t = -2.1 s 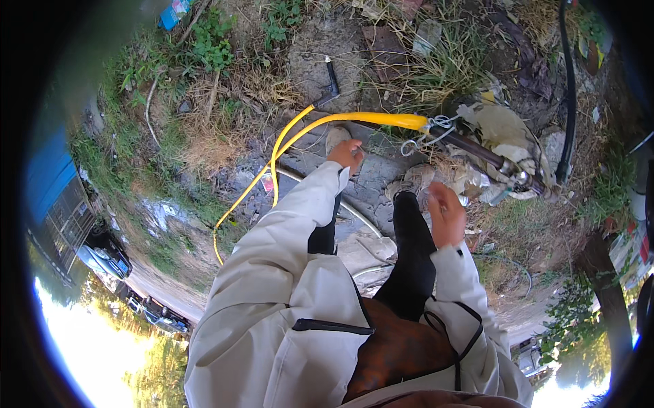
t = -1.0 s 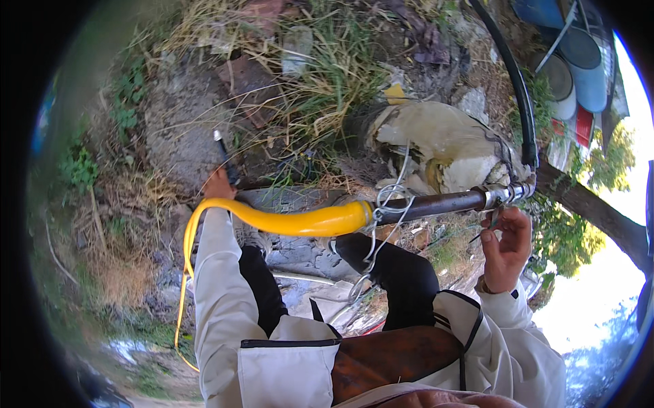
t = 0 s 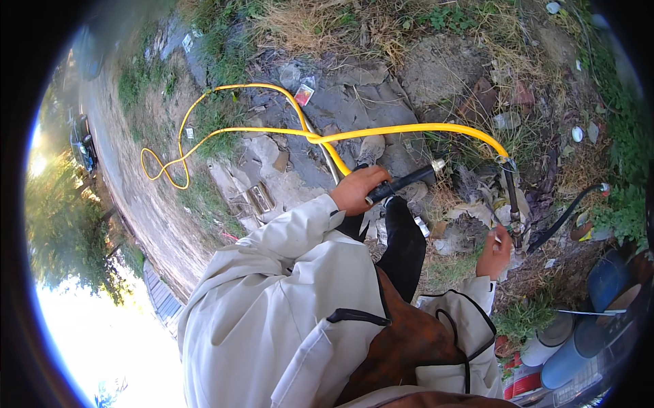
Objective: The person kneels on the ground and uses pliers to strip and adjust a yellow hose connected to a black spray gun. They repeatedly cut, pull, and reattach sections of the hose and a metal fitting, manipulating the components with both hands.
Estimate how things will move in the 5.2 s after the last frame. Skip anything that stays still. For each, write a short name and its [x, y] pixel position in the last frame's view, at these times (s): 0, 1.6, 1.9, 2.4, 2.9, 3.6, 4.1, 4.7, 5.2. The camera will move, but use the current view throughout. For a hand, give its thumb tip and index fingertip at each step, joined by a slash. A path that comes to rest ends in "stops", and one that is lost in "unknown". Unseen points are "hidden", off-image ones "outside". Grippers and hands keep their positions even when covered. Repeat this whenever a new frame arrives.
black spray gun: [390, 188] [391, 91] [381, 102] [307, 109] [243, 109] [224, 115] [208, 147] [154, 166] [159, 183]
yellow hose: [322, 143] [293, 85] [278, 110] [234, 134] [227, 133] [203, 140] [184, 162] [175, 168] [166, 176]
metal tap valve handle: [495, 217] hidden hidden [505, 232] [508, 228] [510, 229] hidden hidden hidden
left hand: [381, 194]/[389, 178] [404, 177]/[398, 150] [366, 125]/[366, 93] [316, 122]/[310, 121] [260, 110]/[258, 119] [242, 116]/[244, 125] [228, 145]/[228, 157] [168, 157]/[172, 164] [170, 182]/[174, 179]
right hand: [492, 234]/[501, 224] [392, 85]/[398, 84] [371, 99]/[380, 103] [499, 225]/[523, 230] [499, 232]/[525, 227] [518, 236]/[527, 224] [509, 241]/[528, 230] [289, 233]/[293, 222] [242, 243]/[245, 233]

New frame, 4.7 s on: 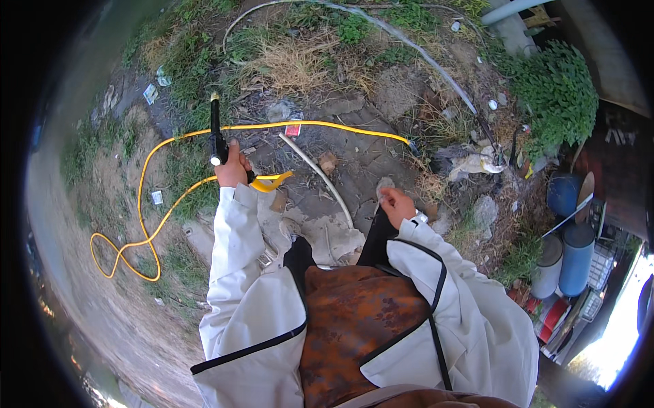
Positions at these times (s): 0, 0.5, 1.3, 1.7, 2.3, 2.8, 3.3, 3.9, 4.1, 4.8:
black spray gun: [218, 145] [209, 178] [217, 190] [223, 188] [206, 192] [183, 202] [173, 211] [238, 208] [273, 192] [355, 150]
yellow hose: [202, 183] [180, 203] [272, 208] [191, 203] [172, 219] [158, 237] [159, 252] [208, 226] [332, 215] [338, 162]
left hand: [234, 140]/[236, 150] [225, 179]/[226, 178] [232, 188]/[234, 190] [238, 191]/[236, 186] [210, 191]/[229, 187] [179, 199]/[201, 197] [171, 214]/[193, 201] [254, 218]/[259, 190] [289, 198]/[288, 176] [365, 152]/[362, 144]
right hand: [383, 202]/[381, 193] [331, 237]/[330, 227] [361, 255]/[363, 247] [360, 253]/[361, 245] [255, 243]/[253, 226] [230, 258]/[240, 254] [234, 265]/[241, 247] [289, 235]/[290, 237] [369, 195]/[367, 194] [488, 157]/[496, 157]

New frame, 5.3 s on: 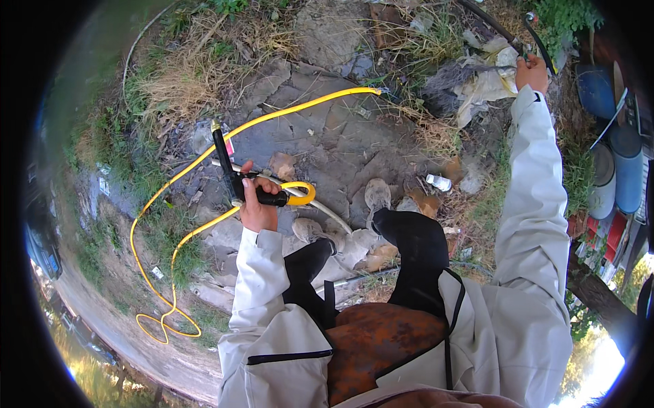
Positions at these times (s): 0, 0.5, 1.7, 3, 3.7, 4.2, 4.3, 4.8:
black spray gun: [233, 182] [253, 157] [231, 142] [206, 169] [216, 149] [213, 143] stops
yellow hose: [213, 222] [246, 201] [296, 182] [258, 198] [269, 198] [275, 195] [277, 194] [281, 191]
black and yellow needle-nose pliers: hidden hidden [359, 84] [279, 185] [271, 190] [289, 167] [291, 173] [285, 184]
left hand: [242, 180]/[251, 164] [259, 156]/[270, 143] [224, 142]/[245, 129] [206, 173]/[214, 141] [215, 147]/[232, 131] [211, 145]/[228, 128] [212, 145]/[229, 128] [217, 141]/[234, 126]
right hand: [518, 58]/[529, 56] [421, 78]/[423, 73] [374, 101]/[368, 101] [295, 199]/[293, 203] [288, 202]/[283, 208] [307, 186]/[303, 193] [308, 189]/[304, 200] [316, 205]/[288, 209]

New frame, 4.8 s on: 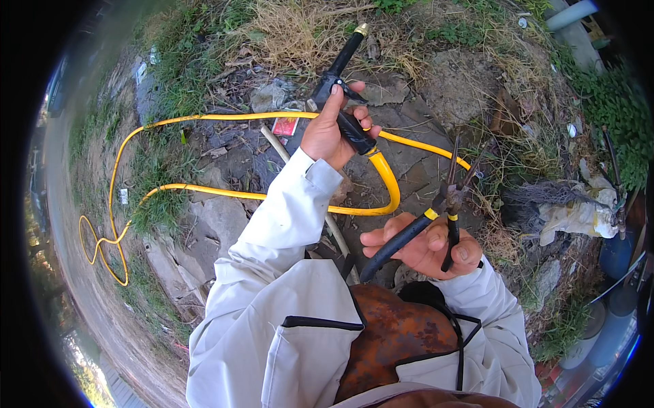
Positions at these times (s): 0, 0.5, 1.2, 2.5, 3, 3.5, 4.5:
black spray gun: [329, 86] [316, 85] [314, 80] [351, 102] [356, 95] [338, 87] [324, 85]
yellow hose: [363, 211] [361, 211] [359, 212] [365, 212] [359, 215] [357, 224] [359, 223]
black and yellow needle-nose pliers: [446, 204] [432, 178] [418, 159] [410, 201] [391, 209] [410, 174] [430, 180]
left hand: [332, 86]/[362, 88] [321, 81]/[350, 86] [321, 79]/[353, 83] [369, 111]/[377, 106] [366, 100]/[384, 103] [340, 86]/[367, 97] [332, 86]/[350, 95]
right hand: [466, 261]/[434, 246] [425, 213]/[410, 215] [438, 182]/[447, 171] [417, 211]/[432, 234] [398, 229]/[399, 250] [431, 196]/[428, 179] [435, 206]/[444, 198]

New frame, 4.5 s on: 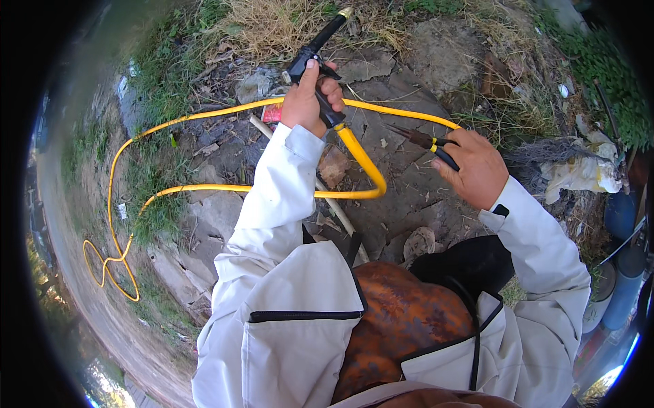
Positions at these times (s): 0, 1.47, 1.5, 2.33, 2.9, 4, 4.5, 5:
black spray gun: [307, 61] [333, 67] [336, 66] [323, 63] [334, 66] [307, 64] [310, 69] [309, 63]
yellow hose: [360, 195] [358, 205] [359, 204] [355, 209] [356, 209] [351, 201] stops
black and yellow needle-nose pliers: [427, 142] [404, 177] [404, 178] [403, 146] [400, 143] [377, 174] [414, 147] [388, 142]
left hand: [315, 60]/[333, 67] [351, 72]/[362, 77] [354, 72]/[363, 76] [332, 65]/[354, 74] [344, 70]/[361, 80] [319, 64]/[336, 66] [307, 64]/[334, 72] [295, 61]/[334, 66]
right hand: [436, 167]/[443, 158] [414, 191]/[426, 208] [412, 192]/[421, 213] [423, 168]/[433, 157] [424, 161]/[433, 152] [380, 186]/[380, 214] [412, 168]/[421, 160] [399, 161]/[410, 144]

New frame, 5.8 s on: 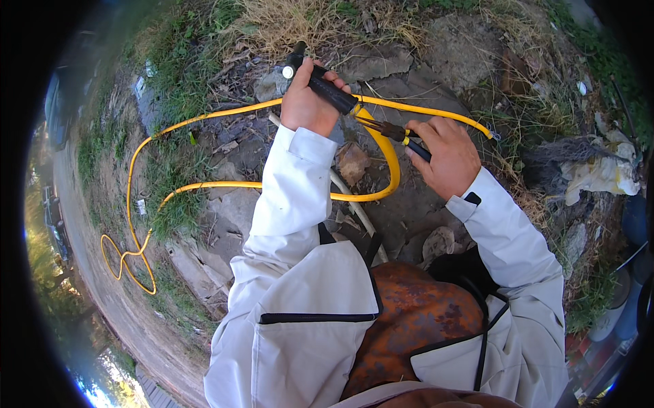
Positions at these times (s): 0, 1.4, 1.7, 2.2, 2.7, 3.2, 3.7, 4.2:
black spray gun: [312, 78] [302, 68] [288, 54] [282, 59] [319, 81] [314, 76] [315, 76] [319, 80]
yellow hose: [368, 197] [369, 191] [366, 190] [363, 192] [365, 190] [364, 188] [366, 186] [370, 183]
black and yellow needle-nose pliers: [402, 135] [405, 137] [400, 155] [393, 166] stops
left hand: [305, 60]/[321, 64] [289, 61]/[320, 60] [260, 62]/[313, 43] [244, 77]/[315, 47] [292, 103]/[356, 68] [289, 95]/[349, 60] [295, 98]/[352, 62] [295, 110]/[353, 64]
right hand: [416, 154]/[416, 127] [408, 157]/[405, 148] [402, 176]/[392, 179] [398, 189]/[389, 193] [407, 187]/[394, 203] [407, 191]/[393, 206] [402, 187]/[386, 200] [398, 187]/[382, 197]

